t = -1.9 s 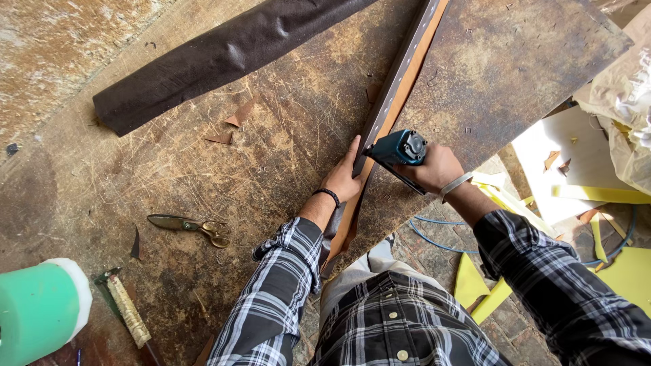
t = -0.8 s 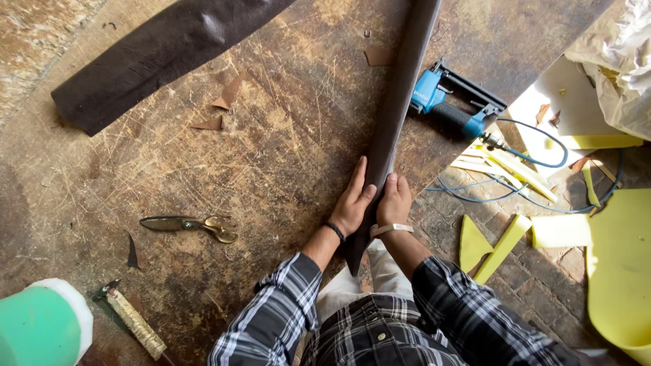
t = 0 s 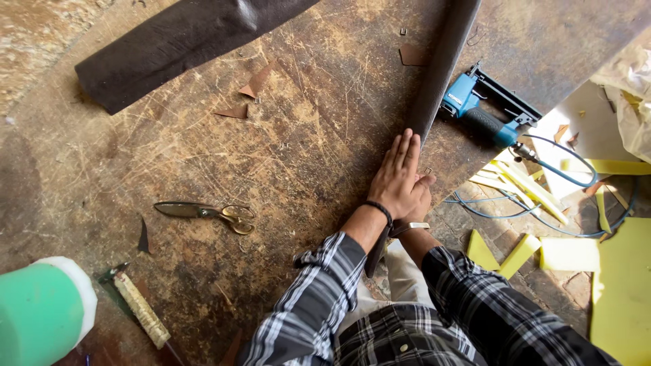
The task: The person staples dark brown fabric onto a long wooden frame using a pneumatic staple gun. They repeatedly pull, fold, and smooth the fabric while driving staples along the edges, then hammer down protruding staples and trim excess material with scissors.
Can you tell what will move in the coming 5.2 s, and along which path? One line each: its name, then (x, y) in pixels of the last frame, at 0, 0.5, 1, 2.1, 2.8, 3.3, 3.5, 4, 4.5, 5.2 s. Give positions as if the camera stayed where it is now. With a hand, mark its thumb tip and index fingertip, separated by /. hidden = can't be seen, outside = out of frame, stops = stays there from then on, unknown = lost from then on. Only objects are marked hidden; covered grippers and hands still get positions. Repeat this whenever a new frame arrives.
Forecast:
blue pneumatic staple gun: (486, 106) (518, 103) (521, 112) (482, 187) (469, 219) (462, 233) (454, 232) (453, 233) (505, 132) (506, 110)
long wooden frame wrapped in dark brown fabric: (431, 89) (467, 45) (485, 50) (497, 45) (492, 59) (490, 67) (484, 74) (488, 77) (481, 64) (507, 37)
left hand: (431, 175)/(411, 135) (409, 188)/(395, 152) (421, 184)/(410, 148) (422, 190)/(412, 143) (411, 234)/(398, 198) (414, 231)/(396, 202) (415, 231)/(398, 202) (415, 232)/(398, 202) (389, 231)/(378, 202) (372, 254)/(357, 215)
right hand: (412, 176)/(400, 180) (466, 139)/(475, 120) (509, 136)/(518, 103) (467, 201)/(475, 195) (463, 235)/(472, 224) (462, 247)/(468, 231) (454, 246)/(464, 234) (451, 249)/(466, 238) (504, 153)/(514, 137) (489, 93)/(459, 71)

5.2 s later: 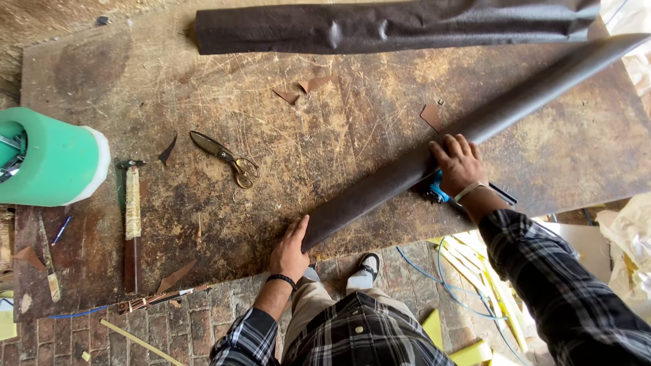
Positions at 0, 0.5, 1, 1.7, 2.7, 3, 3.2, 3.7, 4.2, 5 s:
blue pneumatic staple gun: (453, 189) (453, 189) (453, 189) (453, 189) (453, 189) (453, 189) (453, 189) (453, 189) (453, 189) (491, 116)
long wooden frame wrapped in dark brown fabric: (471, 132) (451, 144) (369, 137) (384, 139) (341, 185) (355, 183) (366, 178) (379, 170) (449, 104) (422, 132)
left hand: (300, 253)/(304, 215) (232, 193)/(193, 168) (350, 235)/(354, 195) (333, 186)/(326, 165) (370, 183)/(365, 145) (395, 166)/(394, 127) (409, 138)/(408, 115) (471, 94)/(474, 66) (437, 123)/(449, 87) (430, 121)/(447, 85)
right hand: (446, 170)/(432, 142) (401, 162)/(400, 153) (355, 117)/(372, 123) (409, 124)/(398, 122) (408, 134)/(403, 146) (465, 111)/(453, 118) (469, 115)/(458, 114) (466, 114)/(454, 110) (453, 133)/(453, 142) (488, 129)/(493, 136)

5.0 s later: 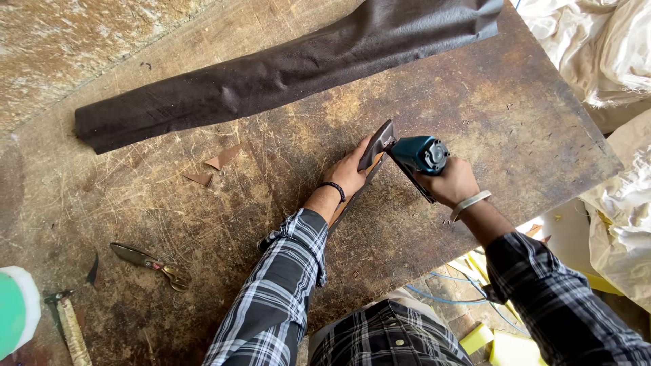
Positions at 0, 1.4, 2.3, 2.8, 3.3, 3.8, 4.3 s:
blue pneumatic staple gun: (418, 161) (428, 179) (442, 179) (442, 179) (450, 181) (406, 184) (383, 207)
long wooden frame wrapped in dark brown fabric: (356, 188) (368, 163) (321, 241) (319, 233) (319, 244) (325, 250) (326, 249)
left hand: (361, 174)/(368, 134) (359, 183)/(363, 139) (330, 220)/(332, 193) (379, 163)/(374, 129) (349, 201)/(347, 165) (353, 207)/(351, 171) (345, 215)/(349, 172)
right hand: (418, 175)/(427, 177) (417, 197)/(430, 170) (382, 188)/(371, 187) (372, 182)/(366, 180) (419, 199)/(452, 172) (401, 198)/(418, 202) (381, 221)/(400, 226)

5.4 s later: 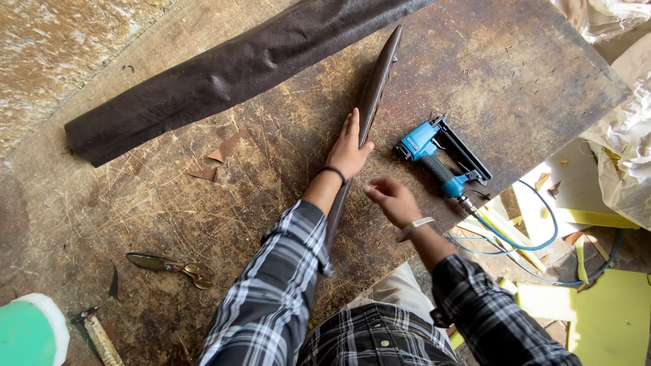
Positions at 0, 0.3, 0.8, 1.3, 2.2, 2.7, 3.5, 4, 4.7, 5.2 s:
blue pneumatic staple gun: (442, 157) (442, 157) (442, 157) (442, 157) (429, 150) (382, 161) (366, 188) (388, 179) (426, 182) (426, 182)
long wooden frame wrapped in dark brown fabric: (340, 198) (323, 205) (319, 206) (331, 209) (318, 219) (331, 224) (338, 213) (344, 204) (341, 202) (335, 222)
left hand: (373, 140)/(352, 102) (323, 215)/(314, 191) (317, 220)/(315, 196) (377, 186)/(365, 145) (329, 205)/(318, 166) (338, 203)/(328, 168) (341, 207)/(328, 164) (342, 205)/(327, 164) (331, 221)/(326, 193) (320, 274)/(313, 236)
right hand: (368, 189)/(371, 187) (342, 189)/(342, 192) (346, 190)/(340, 201) (354, 196)/(350, 194) (413, 172)/(433, 137) (386, 178)/(395, 173) (368, 207)/(391, 205) (389, 197)/(402, 191) (355, 204)/(341, 213) (370, 211)/(358, 210)

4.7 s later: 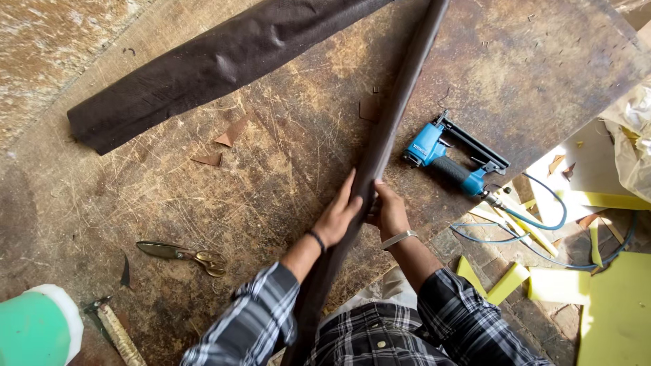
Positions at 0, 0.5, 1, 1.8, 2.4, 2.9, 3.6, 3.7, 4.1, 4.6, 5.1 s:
blue pneumatic staple gun: (454, 157) (454, 157) (454, 157) (424, 149) (416, 158) (405, 180) (462, 191) (469, 197) (488, 198) (521, 195) (482, 199)
long wooden frame wrapped in dark brown fabric: (367, 178) (352, 201) (361, 192) (365, 192) (372, 192) (372, 191) (371, 191) (373, 190) (422, 182) stops
left hand: (358, 198)/(350, 173) (351, 253)/(339, 217) (396, 171)/(378, 133) (364, 198)/(356, 157) (367, 199)/(360, 158) (367, 199)/(359, 157) (364, 196)/(356, 157) (362, 186)/(351, 154) (462, 225)/(456, 176) (514, 242)/(508, 212) (479, 223)/(484, 238)
right hand: (381, 181)/(367, 192) (396, 189)/(383, 189) (386, 187)/(377, 189) (425, 176)/(434, 151) (415, 177)/(431, 175) (406, 197)/(418, 195) (450, 191)/(449, 191) (470, 190)/(456, 193) (502, 198)/(479, 194) (552, 190)/(528, 186) (513, 197)/(488, 200)

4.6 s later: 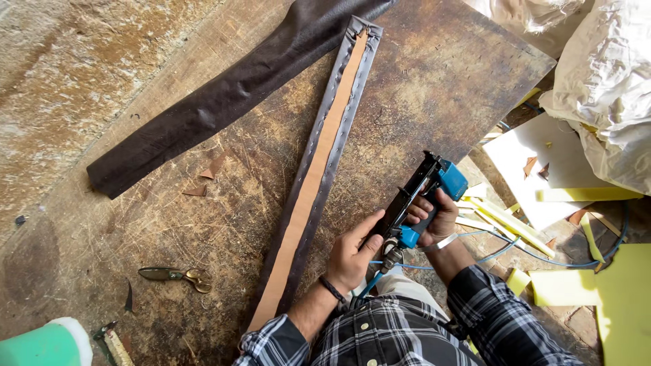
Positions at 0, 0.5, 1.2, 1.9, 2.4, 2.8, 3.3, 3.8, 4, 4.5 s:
blue pneumatic staple gun: (425, 197) (393, 204) (395, 181) (394, 175) (394, 175) (397, 167) (367, 171) (352, 178) (344, 191) (373, 176)
long wooden frame wrapped in dark brown fabric: (310, 185) (310, 185) (297, 203) (284, 206) (307, 182) (308, 181) (312, 185) (315, 183) (313, 181) (319, 180)
left hand: (381, 232)/(384, 209) (367, 221)/(380, 235) (292, 264)/(278, 252) (276, 250)/(282, 227) (332, 183)/(319, 152) (317, 203)/(305, 168) (315, 200)/(305, 168) (319, 203)/(308, 168) stops
right hand: (441, 189)/(424, 188) (402, 197)/(385, 202) (371, 196)/(369, 179) (331, 193)/(324, 199) (341, 188)/(332, 191) (346, 185)/(356, 175) (356, 185)/(373, 175) (343, 191)/(358, 186) (336, 205)/(358, 203) (367, 191)/(382, 172)

